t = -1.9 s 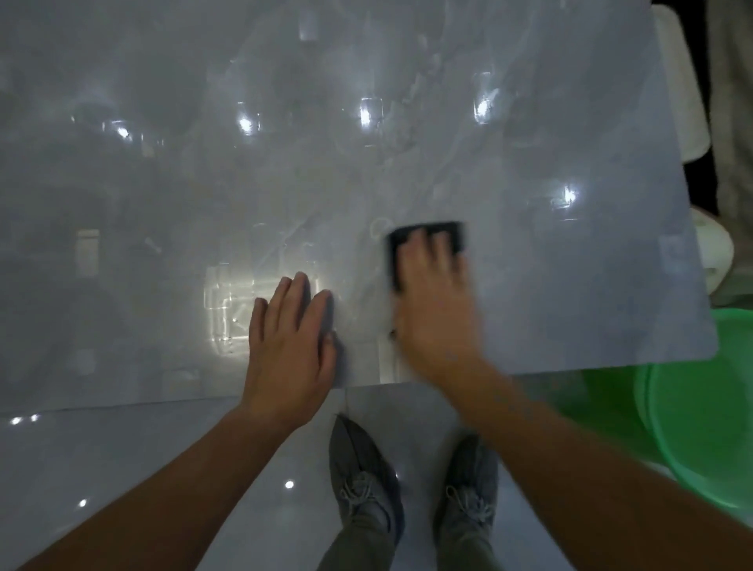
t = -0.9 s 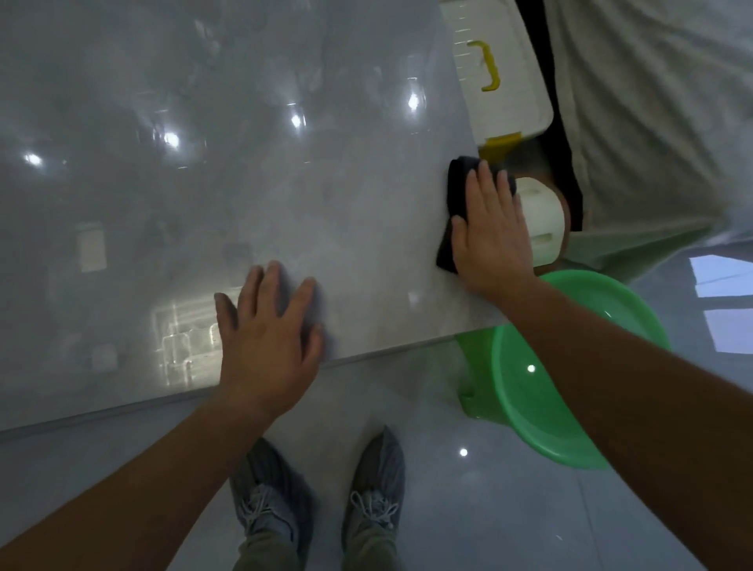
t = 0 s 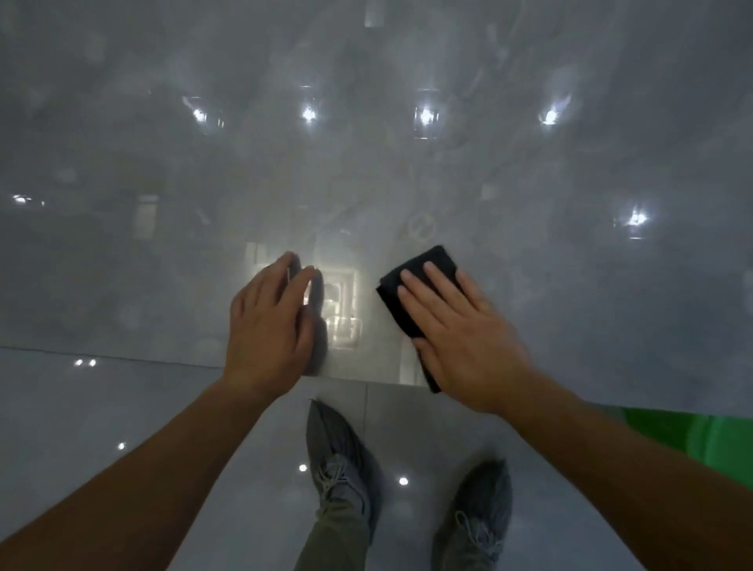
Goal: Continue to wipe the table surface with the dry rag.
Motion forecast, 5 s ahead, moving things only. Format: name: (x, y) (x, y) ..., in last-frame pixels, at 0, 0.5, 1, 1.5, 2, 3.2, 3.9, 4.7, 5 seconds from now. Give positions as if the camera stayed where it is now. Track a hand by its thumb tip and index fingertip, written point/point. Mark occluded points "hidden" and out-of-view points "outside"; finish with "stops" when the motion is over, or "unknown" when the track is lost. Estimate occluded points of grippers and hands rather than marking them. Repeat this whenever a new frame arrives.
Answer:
dark folded rag: (431, 306) (340, 284) (280, 312) (319, 254) (292, 226) (429, 54) outside outside outside
left hand: (307, 308)/(307, 272) (261, 272)/(248, 228) (219, 254)/(232, 224) (248, 267)/(241, 228) (213, 222)/(212, 180) (271, 96)/(268, 90) (293, 34)/(283, 3) (291, 34)/outside (290, 31)/outside
right hand: (419, 335)/(410, 284) (334, 309)/(324, 262) (266, 341)/(256, 293) (309, 283)/(301, 237) (284, 251)/(275, 206) (417, 84)/(415, 37) outside outside outside

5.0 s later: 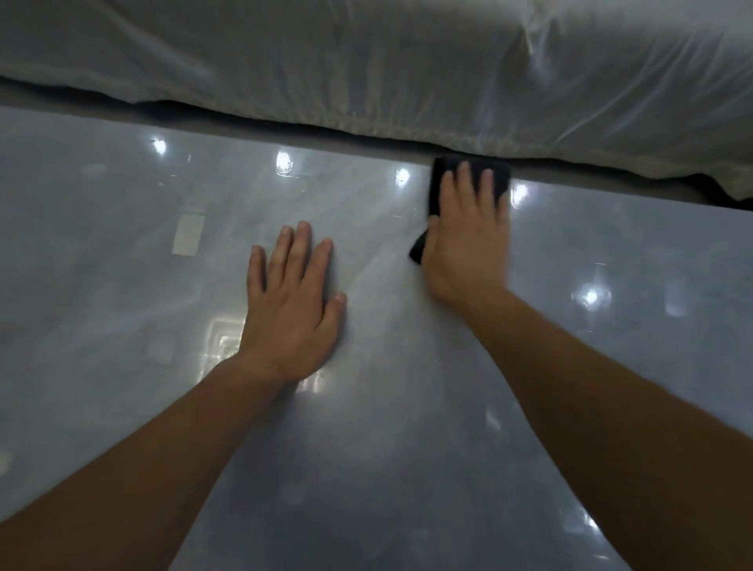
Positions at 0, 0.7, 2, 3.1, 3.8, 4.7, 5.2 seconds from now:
dark folded rag: (464, 210) (228, 229) (277, 299) (234, 525) (185, 508) outside outside
left hand: (336, 289)/(322, 234) (158, 305)/(143, 250) (115, 379)/(119, 323) (86, 509)/(105, 428) outside outside outside
right hand: (435, 218)/(453, 171) (214, 257)/(207, 208) (250, 326)/(261, 268) outside/(210, 494) (171, 546)/(170, 477) outside outside

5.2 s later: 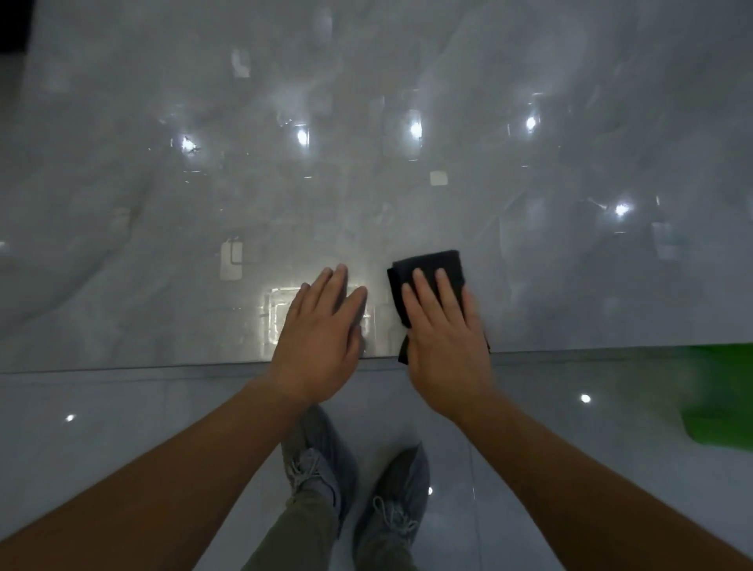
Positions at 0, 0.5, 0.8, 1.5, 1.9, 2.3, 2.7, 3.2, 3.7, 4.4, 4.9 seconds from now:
dark folded rag: (433, 304) (315, 291) (282, 296) (265, 290) (231, 231) (239, 255) (239, 258) (268, 275) (272, 284) (246, 292) (262, 240)
left hand: (355, 324)/(359, 294) (211, 297)/(215, 271) (196, 283)/(210, 265) (242, 252)/(242, 256) (193, 199)/(199, 210) (235, 263)/(218, 245) (208, 251)/(204, 262) (166, 258)/(177, 252) (167, 300)/(177, 290) (152, 299)/(153, 274) (146, 238)/(151, 210)
right hand: (414, 335)/(412, 288) (276, 322)/(291, 273) (256, 332)/(268, 283) (282, 263)/(285, 268) (274, 201)/(263, 233) (260, 244)/(244, 278) (214, 283)/(240, 246) (229, 299)/(263, 257) (236, 315)/(238, 274) (229, 320)/(212, 287) (242, 266)/(235, 232)

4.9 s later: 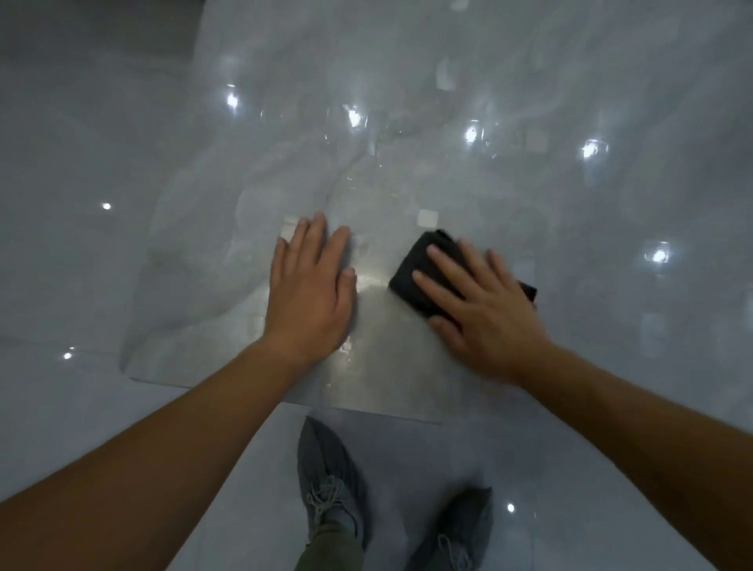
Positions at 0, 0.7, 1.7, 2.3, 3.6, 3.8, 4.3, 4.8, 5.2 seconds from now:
dark folded rag: (459, 287) (530, 112) (517, 2) outside outside (588, 13) (497, 46) (320, 52) (282, 64)
left hand: (344, 266)/(340, 229) (345, 184)/(342, 165) (406, 76)/(399, 51) (395, 69)/(390, 50) (326, 65)/(309, 33) (417, 65)/(409, 32) (392, 78)/(374, 62) (275, 141)/(261, 103) (265, 190)/(258, 151)
right hand: (433, 312)/(422, 269) (489, 112)/(509, 75) (484, 3)/outside (409, 13)/outside outside (556, 14)/outside (470, 63)/(466, 33) (304, 81)/(285, 58) (266, 95)/(251, 69)

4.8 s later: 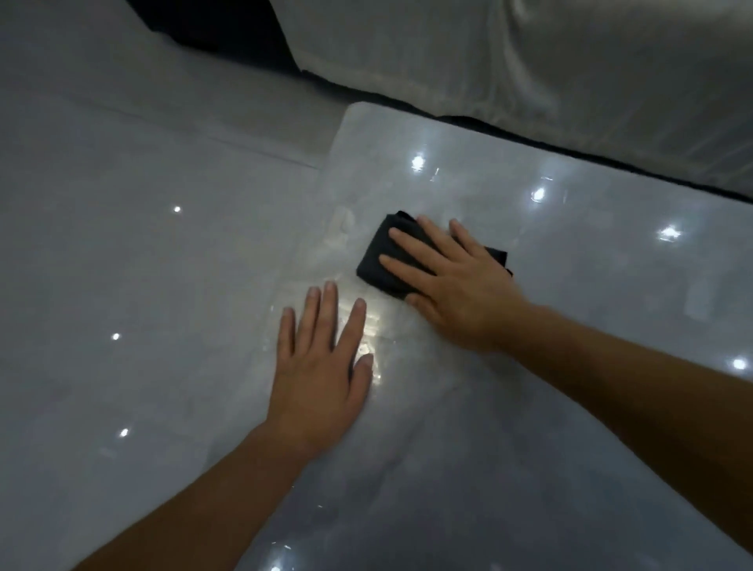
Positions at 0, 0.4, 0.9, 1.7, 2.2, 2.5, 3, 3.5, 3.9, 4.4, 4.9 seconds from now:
dark folded rag: (431, 261) (388, 273) (342, 253) (368, 247) (400, 196) (461, 303) (514, 331) (525, 427) (349, 503) (314, 559) outside
left hand: (364, 354)/(356, 301) (346, 416)/(344, 360) (333, 447)/(333, 383) (304, 448)/(288, 390) (316, 435)/(301, 377) (327, 455)/(312, 392) (359, 517)/(341, 442) (359, 519)/(342, 446) outside/(227, 526) outside/(172, 538) outside/(179, 538)
right hand: (408, 294)/(390, 255) (365, 305)/(352, 264) (321, 279)/(310, 236) (337, 262)/(330, 220) (363, 209)/(361, 168) (439, 333)/(419, 289) (479, 351)/(468, 302) (489, 445)/(481, 387) (319, 532)/(309, 475) outside/(270, 553) outside

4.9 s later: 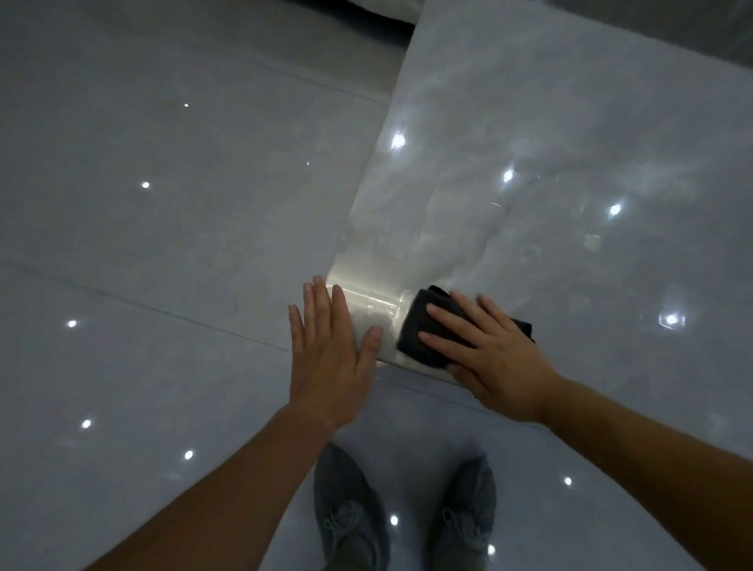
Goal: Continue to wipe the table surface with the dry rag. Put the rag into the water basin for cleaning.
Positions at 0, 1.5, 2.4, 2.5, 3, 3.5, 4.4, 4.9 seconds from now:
dark folded rag: (462, 332) (611, 397) outside outside outside outside outside outside
left hand: (373, 324)/(334, 284) (576, 345)/(557, 337) outside outside outside outside outside outside
right hand: (450, 358)/(424, 327) (585, 424)/(578, 379) outside outside outside outside outside outside

